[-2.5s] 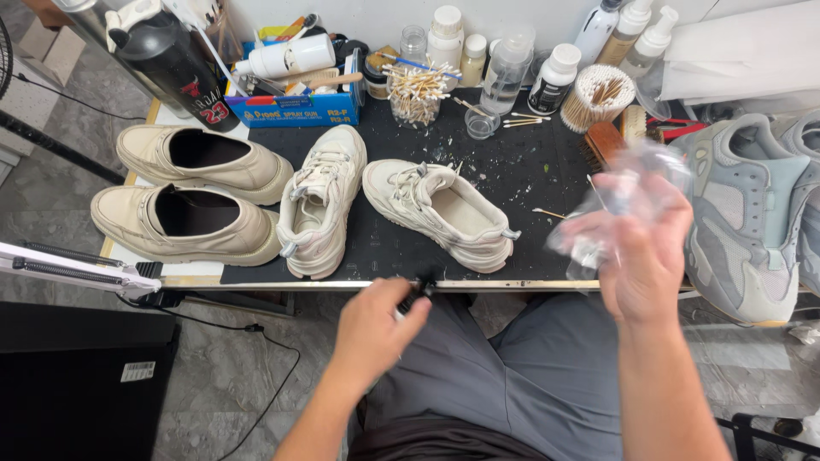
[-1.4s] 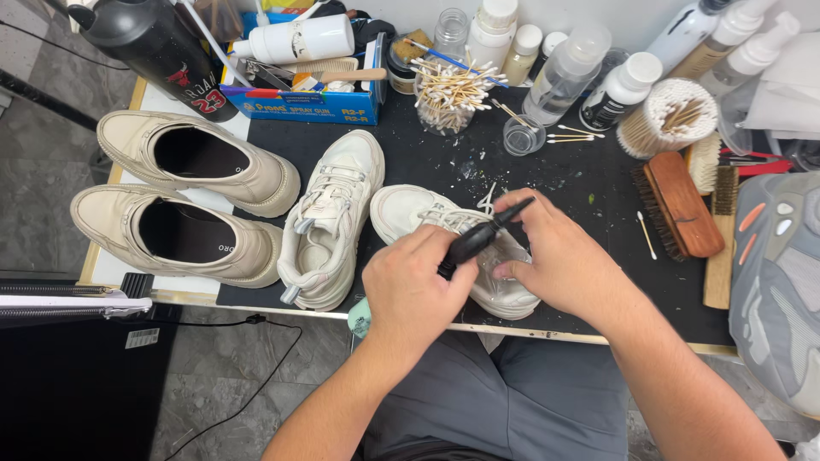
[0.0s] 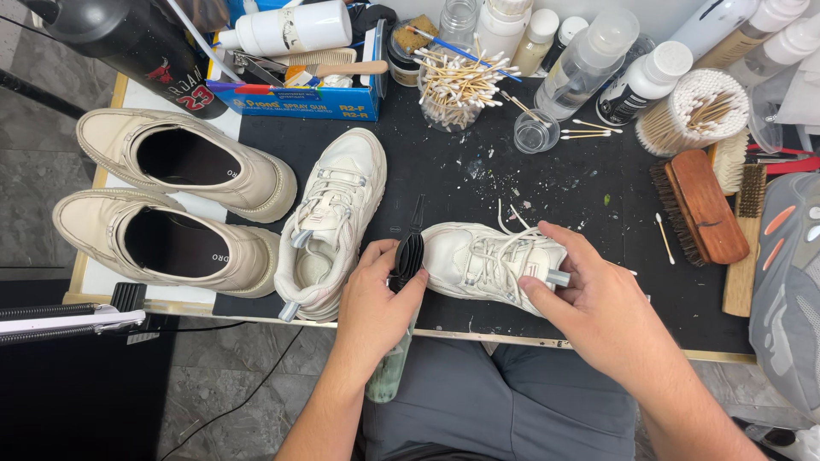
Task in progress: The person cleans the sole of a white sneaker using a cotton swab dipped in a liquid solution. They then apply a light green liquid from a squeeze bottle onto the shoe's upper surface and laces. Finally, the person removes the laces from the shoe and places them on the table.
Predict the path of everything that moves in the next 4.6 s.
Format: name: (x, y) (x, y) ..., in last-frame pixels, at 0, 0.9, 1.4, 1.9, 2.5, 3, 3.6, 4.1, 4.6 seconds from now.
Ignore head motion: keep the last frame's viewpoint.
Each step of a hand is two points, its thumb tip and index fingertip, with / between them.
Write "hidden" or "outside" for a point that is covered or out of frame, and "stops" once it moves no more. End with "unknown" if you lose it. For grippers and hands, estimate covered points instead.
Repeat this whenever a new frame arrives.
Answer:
white lace-up sneaker: (493, 265) (506, 266) (499, 269) (506, 270) (522, 270) (527, 265) (522, 261) (521, 265) (530, 264)
green hand pump with black nozzle: (396, 320) (397, 321) (393, 323) (393, 320) (393, 324) (475, 303) (488, 308) stops
left hand: (423, 272)/(414, 256) (424, 269)/(418, 256) (426, 268)/(415, 250) (427, 264)/(412, 232) (431, 261)/(415, 225) (517, 311)/(494, 286) (528, 306)/(511, 290) stops
right hand: (523, 284)/(543, 226) (526, 284)/(524, 221) (521, 282)/(515, 230) (532, 250)/(513, 236) (742, 283)/(736, 270) (618, 263)/(611, 251) (612, 301)/(602, 275) (632, 291)/(606, 268) (617, 330)/(601, 263)

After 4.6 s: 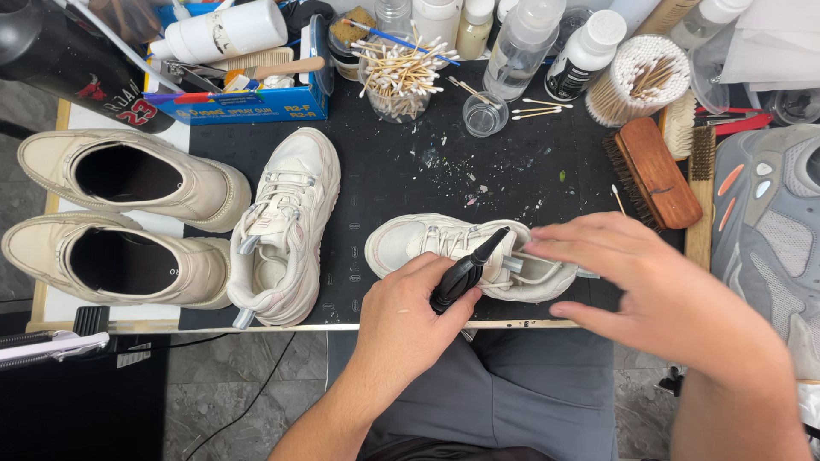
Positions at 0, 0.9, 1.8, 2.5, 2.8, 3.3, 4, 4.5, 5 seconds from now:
white lace-up sneaker: (466, 255) (460, 254) (461, 264) (424, 228) stops
green hand pump with black nozzle: (439, 298) (439, 302) (351, 362) (411, 448) (493, 437) (568, 430) (599, 460) (645, 436) (632, 423)
clear inflatable shoe insert: hidden hidden (338, 392) (397, 447) (405, 436) (476, 410) (499, 383) (538, 431) (545, 371)
left hand: (476, 294)/(463, 281) (475, 299)/(463, 281) (364, 311)/(371, 303) (406, 352)/(424, 340) (438, 395)/(428, 348) (468, 406)/(484, 374) (462, 370)/(453, 362) (499, 426)/(503, 407) (572, 447)/(527, 377)
right hand: (561, 313)/(539, 248) (526, 292)/(517, 284) (521, 326)/(543, 297) (424, 442)/(445, 365) (459, 451)/(461, 378) (535, 449)/(513, 366) outside/(546, 384) (596, 438)/(592, 368) (580, 424)/(571, 346)

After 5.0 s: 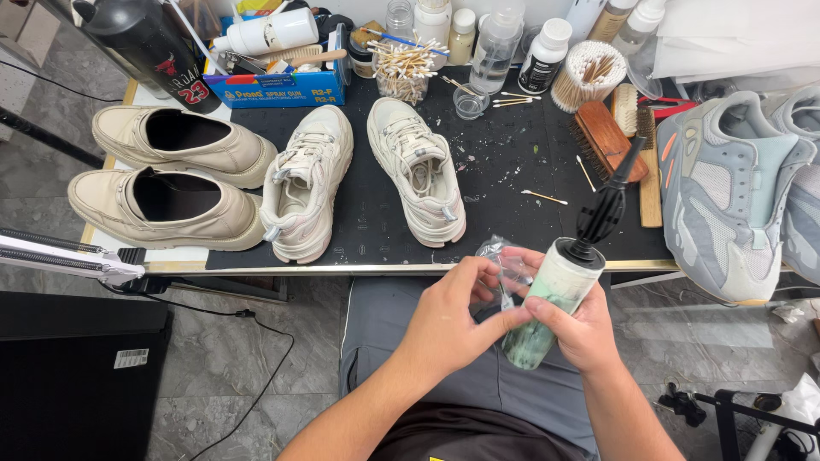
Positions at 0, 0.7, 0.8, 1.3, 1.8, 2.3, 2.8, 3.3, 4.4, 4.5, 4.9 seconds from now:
green hand pump with black nozzle: (564, 282) (562, 316) (547, 329) (527, 351) (516, 345) (518, 345) (527, 350) (527, 350) (535, 349) (544, 341) (487, 314)
clear inflatable shoe insert: (505, 269) (504, 251) (507, 243) (533, 235) (540, 220) (556, 214) (556, 205) (581, 245) (590, 237) (606, 240) (645, 205)
left hand: (526, 318)/(492, 277) (493, 267)/(486, 250) (494, 265)/(486, 241) (510, 252)/(499, 226) (509, 230)/(492, 220) (509, 232)/(496, 220) (524, 264)/(502, 231) (538, 269)/(531, 245) (554, 320)/(533, 275) (557, 358)/(528, 289) (490, 343)/(473, 312)
right hand: (532, 305)/(526, 256) (520, 332)/(550, 278) (531, 342)/(555, 285) (532, 324)/(531, 296) (503, 313)/(509, 276) (504, 308)/(511, 275) (541, 293)/(532, 258) (555, 255)/(551, 248) (538, 251)/(504, 258) (557, 235)/(519, 248) (563, 223)/(560, 261)

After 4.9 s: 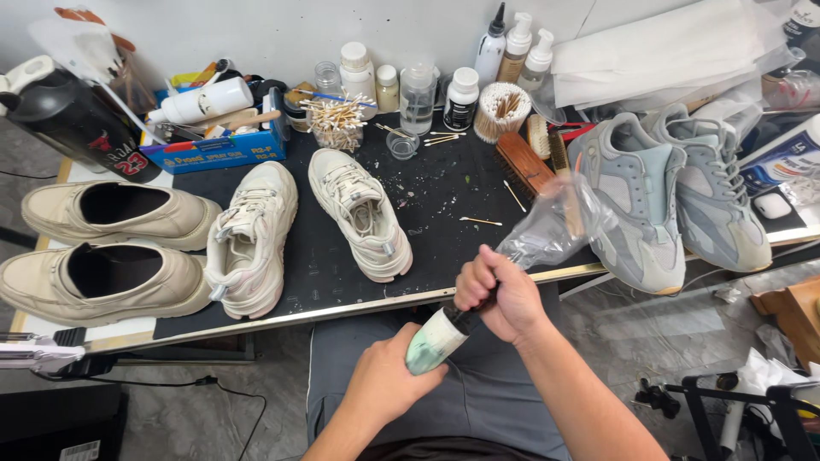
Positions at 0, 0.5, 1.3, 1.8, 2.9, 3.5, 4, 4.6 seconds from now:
green hand pump with black nozzle: (436, 341) (403, 350) (398, 334) (390, 330) (364, 325) (380, 330) (368, 330) (367, 338)
clear inflatable shoe insert: (557, 222) (522, 260) (524, 258) (521, 254) (529, 231) (489, 252) (495, 232) (537, 225)
left hand: (444, 369)/(426, 341) (422, 376)/(393, 356) (416, 346)/(392, 331) (412, 341)/(384, 325) (389, 336)/(359, 309) (404, 342)/(375, 330) (396, 345)/(365, 333) (403, 351)/(366, 335)
right hand: (494, 245)/(496, 281) (465, 271)/(472, 302) (476, 255)/(472, 291) (466, 256)/(463, 291) (473, 225)/(470, 263) (442, 252)/(442, 286) (456, 235)/(458, 269) (485, 220)/(483, 255)

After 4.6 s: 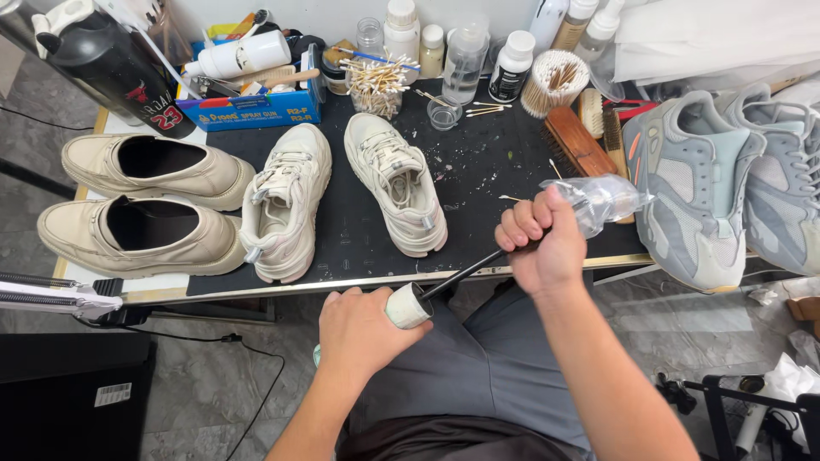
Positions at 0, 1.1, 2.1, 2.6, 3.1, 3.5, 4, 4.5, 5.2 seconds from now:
green hand pump with black nozzle: (402, 310) (420, 308) (428, 306) (432, 293) (433, 297) (472, 313) (488, 319) (500, 243) (547, 193)
clear inflatable shoe insert: (597, 202) (538, 226) (539, 218) (540, 203) (550, 206) (592, 196) (592, 188) (611, 178) (551, 176)
left hand: (437, 325)/(398, 305) (440, 323)/(404, 310) (449, 317)/(412, 308) (450, 303)/(414, 295) (455, 302)/(417, 281) (490, 329)/(485, 269) (509, 331)/(519, 287) (519, 238)/(507, 191) (532, 207)/(504, 154)
right hand: (537, 193)/(531, 232) (469, 258)/(454, 237) (486, 252)/(462, 251) (495, 230)/(485, 249) (562, 208)/(537, 191) (593, 190)/(572, 178) (588, 190)/(572, 178) (610, 189)/(610, 180) (578, 193)/(575, 180)

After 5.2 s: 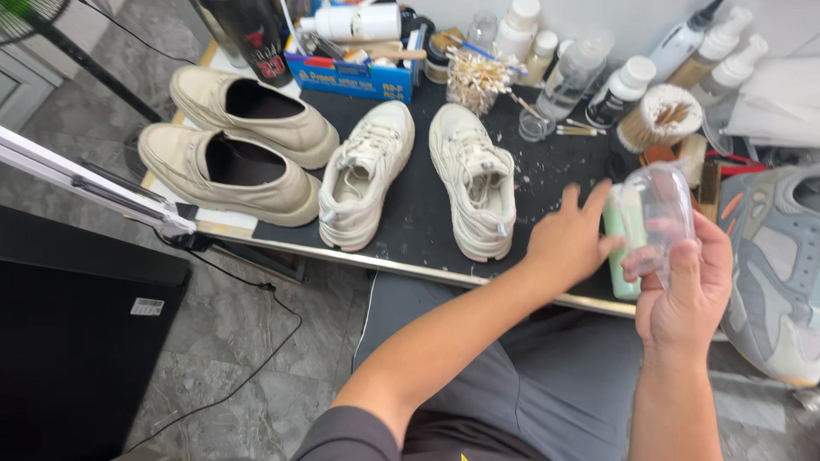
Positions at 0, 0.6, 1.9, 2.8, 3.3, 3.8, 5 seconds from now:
white lace-up sneaker: (365, 175) (400, 160) (393, 156) (400, 163) (402, 174) (395, 168) (390, 184)
green hand pump with black nozzle: (624, 230) (659, 253) stops
clear inflatable shoe insert: (660, 218) (503, 252) (507, 176) (461, 165) (474, 162) (445, 166) (417, 178)
left hand: (621, 243)/(607, 181) (408, 184)/(375, 172) (419, 161)/(409, 155) (314, 92)/(322, 102) (384, 181)/(367, 157) (399, 174)/(381, 136) (350, 174)/(335, 133)
right hand: (689, 244)/(684, 229) (515, 279)/(541, 233) (506, 200)/(534, 154) (461, 196)/(485, 143) (484, 184)/(509, 138) (451, 173)/(462, 143) (415, 191)/(422, 184)

